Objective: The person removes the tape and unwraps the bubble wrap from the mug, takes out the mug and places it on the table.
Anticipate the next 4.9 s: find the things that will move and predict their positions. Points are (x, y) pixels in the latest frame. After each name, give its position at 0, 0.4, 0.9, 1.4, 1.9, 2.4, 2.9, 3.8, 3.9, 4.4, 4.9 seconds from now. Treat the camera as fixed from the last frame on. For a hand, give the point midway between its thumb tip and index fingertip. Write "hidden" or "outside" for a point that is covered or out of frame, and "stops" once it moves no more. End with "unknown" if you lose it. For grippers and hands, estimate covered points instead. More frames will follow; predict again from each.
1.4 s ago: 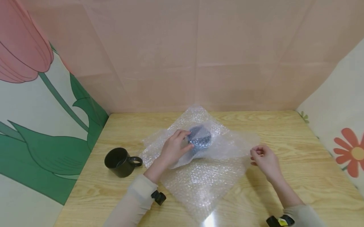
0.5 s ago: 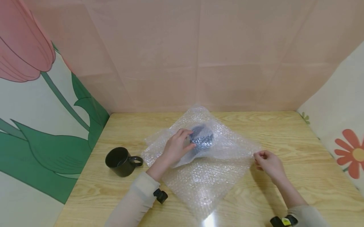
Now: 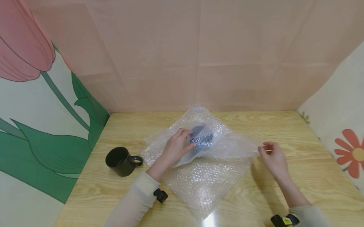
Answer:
right hand: (270, 145) (269, 138) (258, 133) (243, 133) (231, 136) (224, 136) (220, 137) (215, 139) stops

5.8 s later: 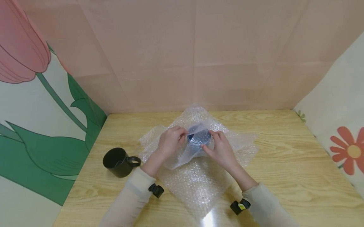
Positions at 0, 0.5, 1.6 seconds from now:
left hand: (193, 135) (191, 130) (186, 117)

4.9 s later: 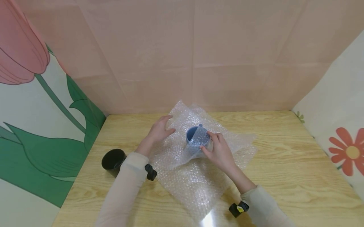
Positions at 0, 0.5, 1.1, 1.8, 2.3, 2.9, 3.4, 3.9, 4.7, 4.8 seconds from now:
left hand: (180, 122) (185, 123) (191, 127) (197, 133) (198, 134) stops

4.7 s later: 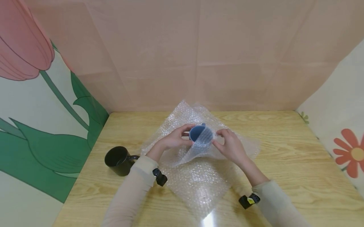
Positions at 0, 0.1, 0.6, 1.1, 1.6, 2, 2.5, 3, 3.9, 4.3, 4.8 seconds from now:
clear bubble wrap sheet: (199, 139) (199, 139) (199, 140) (199, 142) (199, 145) (199, 147) (199, 149) (199, 152) stops
right hand: (222, 138) (222, 139) (222, 145) (223, 153) (225, 163) (225, 169) (226, 178) (228, 185) (225, 190) (223, 191) (226, 177)

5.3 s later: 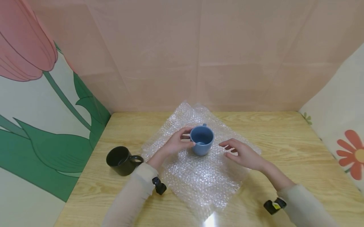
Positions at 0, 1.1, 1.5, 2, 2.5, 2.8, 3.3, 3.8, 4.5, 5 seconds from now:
right hand: (229, 150) (216, 140) (216, 140) (216, 141) (215, 141) (215, 141) (217, 142) (218, 140) (221, 131) (218, 130)

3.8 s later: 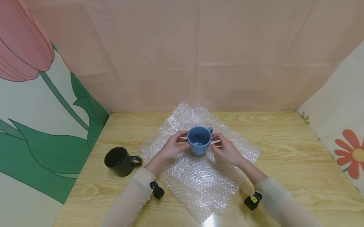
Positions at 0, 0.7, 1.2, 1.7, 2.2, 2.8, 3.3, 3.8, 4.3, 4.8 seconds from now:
blue mug: (199, 140) (200, 141) (199, 141) (199, 141) (200, 140) (203, 139) (214, 137) (227, 138) (240, 141) (255, 145)
left hand: (196, 138) (199, 141) (202, 142) (203, 141) (203, 140) (206, 139) (216, 138) (229, 138) (242, 140) (256, 146)
right hand: (217, 140) (220, 131) (217, 130) (215, 130) (216, 130) (220, 129) (231, 129) (246, 131) (260, 134) (274, 141)

